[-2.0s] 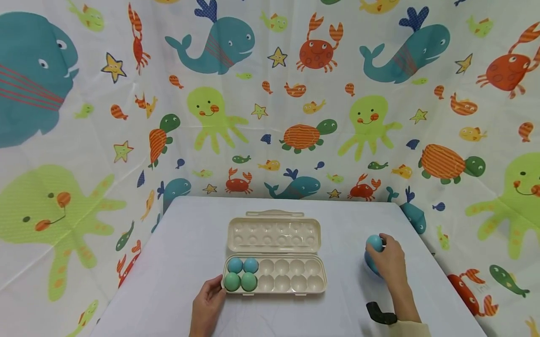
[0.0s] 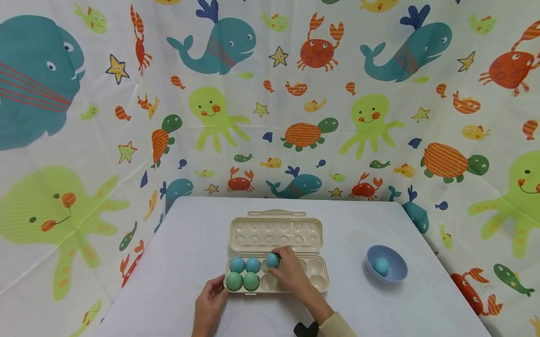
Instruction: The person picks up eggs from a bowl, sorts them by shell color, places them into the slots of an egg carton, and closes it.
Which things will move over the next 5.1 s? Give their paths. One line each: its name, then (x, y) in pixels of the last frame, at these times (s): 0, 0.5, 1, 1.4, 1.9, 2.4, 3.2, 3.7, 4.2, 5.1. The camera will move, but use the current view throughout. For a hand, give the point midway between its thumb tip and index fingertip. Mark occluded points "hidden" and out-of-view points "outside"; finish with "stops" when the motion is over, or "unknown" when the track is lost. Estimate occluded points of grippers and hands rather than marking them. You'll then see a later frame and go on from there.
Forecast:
right hand: (266, 262) (263, 266) (262, 266) (262, 266) (266, 264) (292, 249) (348, 248) (378, 258) stops

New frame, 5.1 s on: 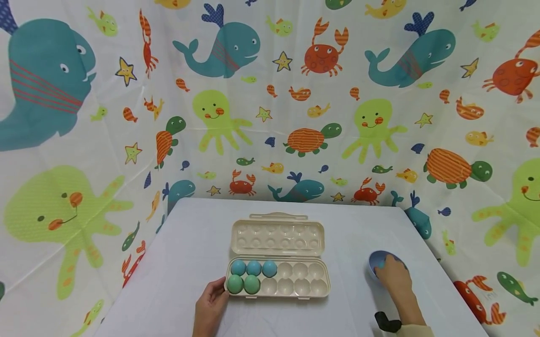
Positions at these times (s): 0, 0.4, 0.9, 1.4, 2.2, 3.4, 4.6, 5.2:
blue egg: (381, 269) (383, 255) (365, 242) (332, 244) (292, 262) (284, 270) stops
right hand: (381, 266) (380, 254) (361, 241) (325, 244) (285, 263) (278, 270) (308, 213) (307, 217)

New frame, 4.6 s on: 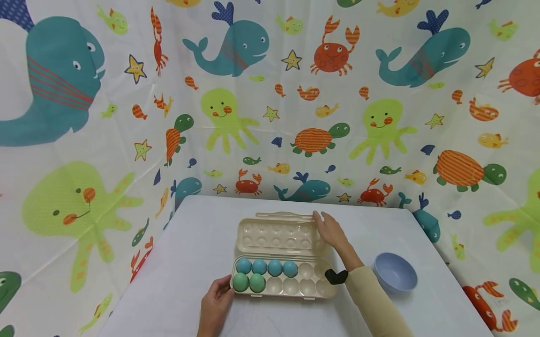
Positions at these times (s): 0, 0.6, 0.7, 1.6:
left hand: (228, 284) (228, 283) (227, 282) (229, 221)

